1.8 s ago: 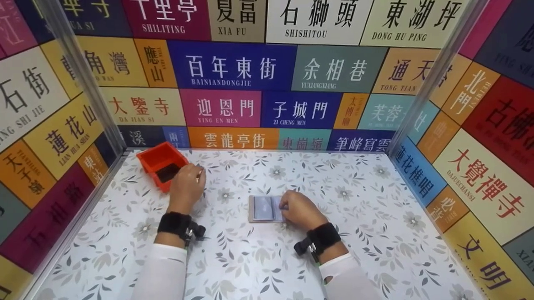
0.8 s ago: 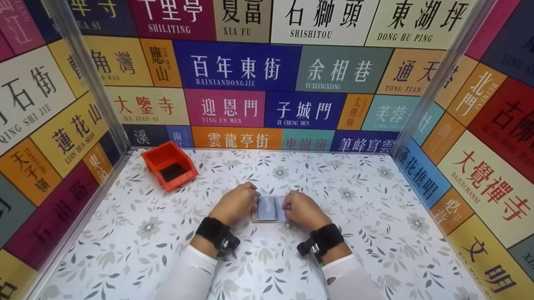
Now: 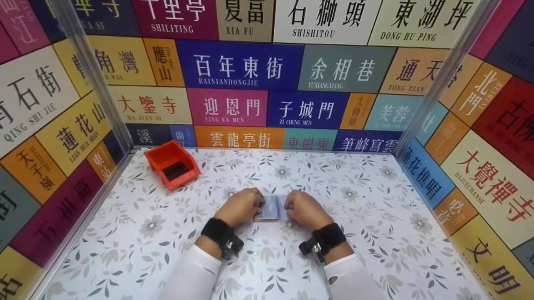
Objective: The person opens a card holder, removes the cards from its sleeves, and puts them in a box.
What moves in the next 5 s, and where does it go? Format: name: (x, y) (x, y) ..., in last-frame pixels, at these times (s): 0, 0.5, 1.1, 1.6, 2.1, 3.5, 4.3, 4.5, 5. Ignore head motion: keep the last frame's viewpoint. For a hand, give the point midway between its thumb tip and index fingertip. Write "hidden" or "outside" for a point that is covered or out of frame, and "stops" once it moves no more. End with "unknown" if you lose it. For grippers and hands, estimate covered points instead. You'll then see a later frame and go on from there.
right hand: (292, 207) (292, 207) (279, 204) (285, 203) (300, 198) (291, 198) (291, 198) (289, 197) (285, 195)

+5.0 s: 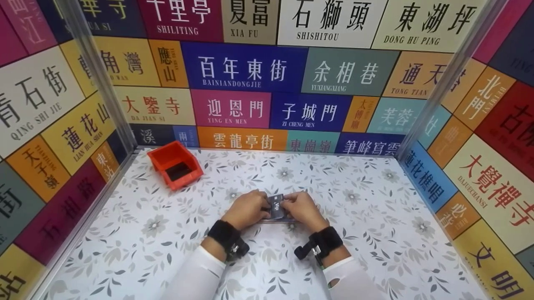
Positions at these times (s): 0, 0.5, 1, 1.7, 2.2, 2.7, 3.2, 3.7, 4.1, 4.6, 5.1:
black VIP card: (276, 206) (277, 206) (280, 205) (289, 194) (282, 190) (279, 191) (274, 188) (266, 181) (250, 171) (218, 169) (191, 166)
left hand: (275, 210) (275, 210) (274, 210) (274, 209) (278, 184) (280, 185) (276, 183) (269, 177) (253, 168) (205, 160) (190, 166)
right hand: (287, 197) (286, 200) (287, 199) (298, 191) (291, 187) (287, 188) (287, 190) (292, 201) (294, 207) stops

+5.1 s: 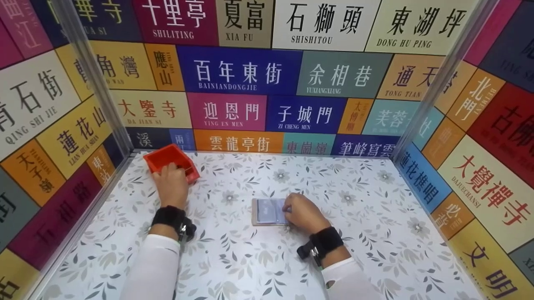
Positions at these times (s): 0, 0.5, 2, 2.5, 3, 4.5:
black VIP card: (187, 169) hidden (174, 173) stops
left hand: (187, 169) (189, 173) (251, 183) (270, 204) (268, 210) (266, 212)
right hand: (289, 210) (291, 210) (290, 210) (290, 210) (290, 210) (275, 210)

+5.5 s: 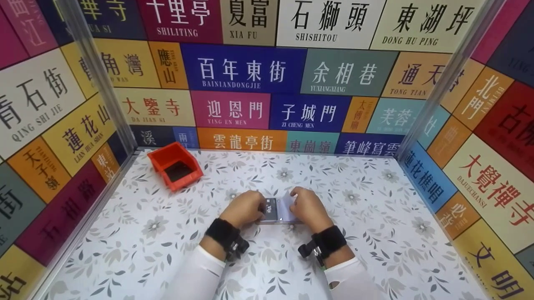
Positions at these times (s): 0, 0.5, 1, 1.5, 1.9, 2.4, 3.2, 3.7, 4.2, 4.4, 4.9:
black VIP card: (270, 209) (270, 209) (270, 209) (270, 209) (272, 208) (272, 207) (273, 206) (273, 206) (283, 198) (285, 192) (279, 189)
left hand: (268, 212) (268, 212) (267, 212) (268, 211) (269, 211) (269, 211) (269, 211) (268, 211) (268, 212) (270, 210) (273, 184)
right hand: (298, 198) (302, 201) (295, 201) (294, 203) (289, 199) (285, 197) (282, 201) (280, 200) (290, 194) (293, 190) (287, 188)

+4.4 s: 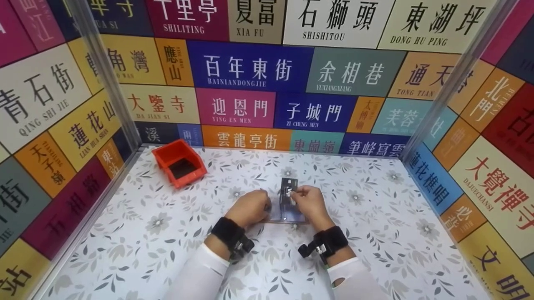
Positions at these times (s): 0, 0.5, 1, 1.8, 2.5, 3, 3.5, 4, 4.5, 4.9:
black VIP card: (289, 191) (283, 188) (281, 189) (270, 181) (245, 169) (211, 164) (197, 165) (194, 166) (190, 167) (187, 168)
left hand: (274, 209) (278, 183) (282, 184) (272, 177) (247, 167) (212, 163) (200, 164) (193, 163) (195, 167) (201, 169)
right hand: (297, 190) (292, 187) (287, 188) (296, 196) (299, 206) stops

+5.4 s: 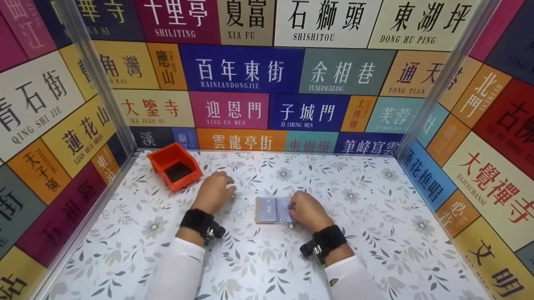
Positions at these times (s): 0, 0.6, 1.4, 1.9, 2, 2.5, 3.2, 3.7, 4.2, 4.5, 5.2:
left hand: (240, 182) (269, 205) (267, 206) stops
right hand: (294, 207) (295, 207) (294, 207) (294, 207) (294, 205) (277, 206) (280, 209) (289, 200) (301, 200) (301, 202) (289, 205)

